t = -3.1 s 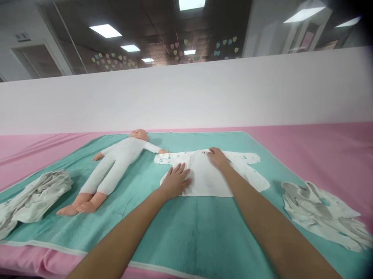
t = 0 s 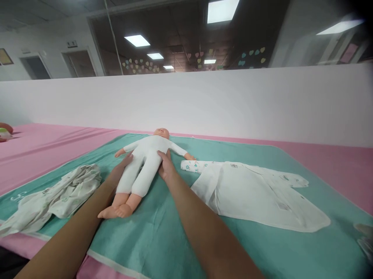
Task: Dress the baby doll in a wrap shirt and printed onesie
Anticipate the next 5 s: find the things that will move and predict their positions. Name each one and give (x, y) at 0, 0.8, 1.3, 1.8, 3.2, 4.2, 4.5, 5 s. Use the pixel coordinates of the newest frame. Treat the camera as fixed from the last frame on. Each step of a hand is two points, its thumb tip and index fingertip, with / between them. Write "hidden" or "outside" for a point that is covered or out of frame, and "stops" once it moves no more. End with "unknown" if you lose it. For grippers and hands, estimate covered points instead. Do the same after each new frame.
baby doll with white cloth body: (146, 155) (219, 180) (258, 185) (254, 183) (250, 180) (262, 185) (267, 184) (268, 191)
white printed wrap shirt: (248, 192) (248, 192) (248, 192) (248, 192) (214, 193) (219, 188) (222, 190) (223, 192)
left hand: (135, 152)/(139, 151) (212, 175)/(209, 168) (258, 196)/(248, 181) (253, 193)/(245, 180) (202, 166)/(200, 162) (211, 164)/(208, 166) (215, 163)/(212, 166) (220, 167)/(217, 169)
right hand: (159, 152)/(165, 145) (233, 175)/(228, 160) (278, 186)/(269, 170) (275, 187)/(267, 172) (204, 178)/(204, 168) (228, 161)/(220, 156) (230, 166)/(228, 168) (268, 166)/(261, 164)

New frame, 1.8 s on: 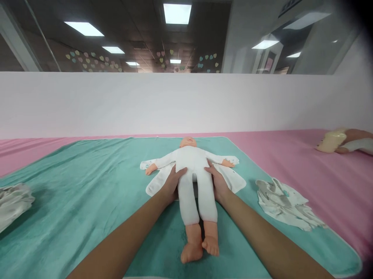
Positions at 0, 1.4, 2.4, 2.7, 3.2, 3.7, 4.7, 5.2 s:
baby doll with white cloth body: (193, 168) (198, 167) (202, 170) (208, 168) (207, 173) (203, 171) (191, 174) (188, 177)
white printed wrap shirt: (224, 176) (169, 185) (176, 178) (177, 180) (179, 181) (176, 181) (176, 170) (178, 174)
left hand: (192, 176)/(192, 168) (156, 163)/(156, 160) (165, 160)/(164, 162) (167, 158)/(166, 161) (172, 161)/(171, 163) (172, 161)/(171, 163) (176, 161)/(176, 154) (189, 167)/(189, 160)
right hand: (206, 168)/(205, 158) (160, 173)/(161, 165) (175, 154)/(171, 151) (181, 158)/(180, 160) (205, 153)/(202, 153) (214, 162)/(216, 160) (201, 171)/(201, 162) (197, 172)/(196, 163)

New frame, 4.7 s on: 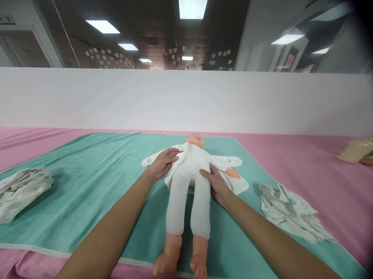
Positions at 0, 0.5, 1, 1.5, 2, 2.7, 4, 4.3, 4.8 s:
white printed wrap shirt: (177, 167) (179, 170) (182, 174) (230, 174) (216, 182) (216, 172) (202, 164) (195, 166) (194, 164)
left hand: (178, 158)/(178, 151) (190, 164)/(191, 158) (188, 159)/(188, 151) (211, 158)/(212, 148) (223, 156)/(227, 155) (218, 157)/(221, 156) (204, 155)/(201, 157) (208, 156)/(206, 145) (190, 147)/(195, 142)
right hand: (202, 170)/(204, 160) (199, 170)/(198, 161) (202, 170)/(205, 159) (206, 166)/(201, 156) (216, 166)/(210, 166) (243, 152)/(237, 156) (203, 175)/(205, 175) (198, 182)/(198, 177) (199, 180)/(190, 177)

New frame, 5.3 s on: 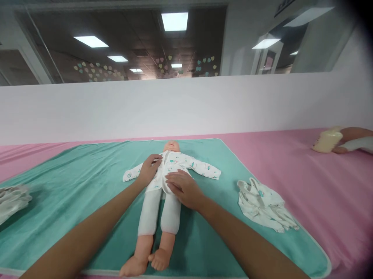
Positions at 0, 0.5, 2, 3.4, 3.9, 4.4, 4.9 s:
white printed onesie pants: (263, 205) (263, 205) (279, 207) outside outside outside hidden
left hand: (160, 159)/(163, 158) (163, 170)/(169, 162) (150, 174)/(155, 171) (131, 260)/(143, 247) outside (99, 273)/outside outside/(127, 274)
right hand: (170, 185)/(164, 184) (176, 172)/(173, 167) (276, 201)/(277, 191) unknown

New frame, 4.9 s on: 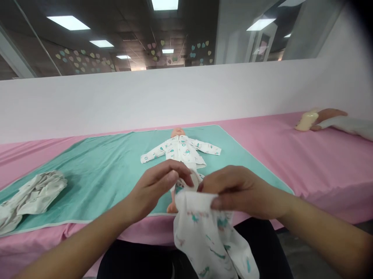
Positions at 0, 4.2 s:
white printed onesie pants: (210, 236) (201, 236)
left hand: (184, 177)/(191, 180) (209, 253)/(198, 212)
right hand: (215, 206)/(208, 210) (198, 236)/(193, 230)

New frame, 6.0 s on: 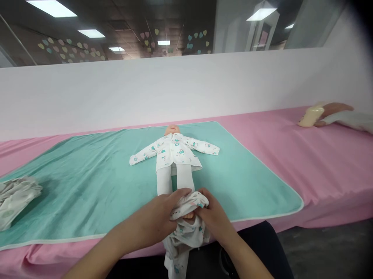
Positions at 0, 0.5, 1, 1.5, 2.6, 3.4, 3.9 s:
white printed onesie pants: (186, 225) (186, 211) (179, 183) (179, 184) (175, 183) (173, 185) (166, 193)
right hand: (194, 206)/(195, 203) (196, 197)/(196, 187) (206, 161)/(208, 165) unknown

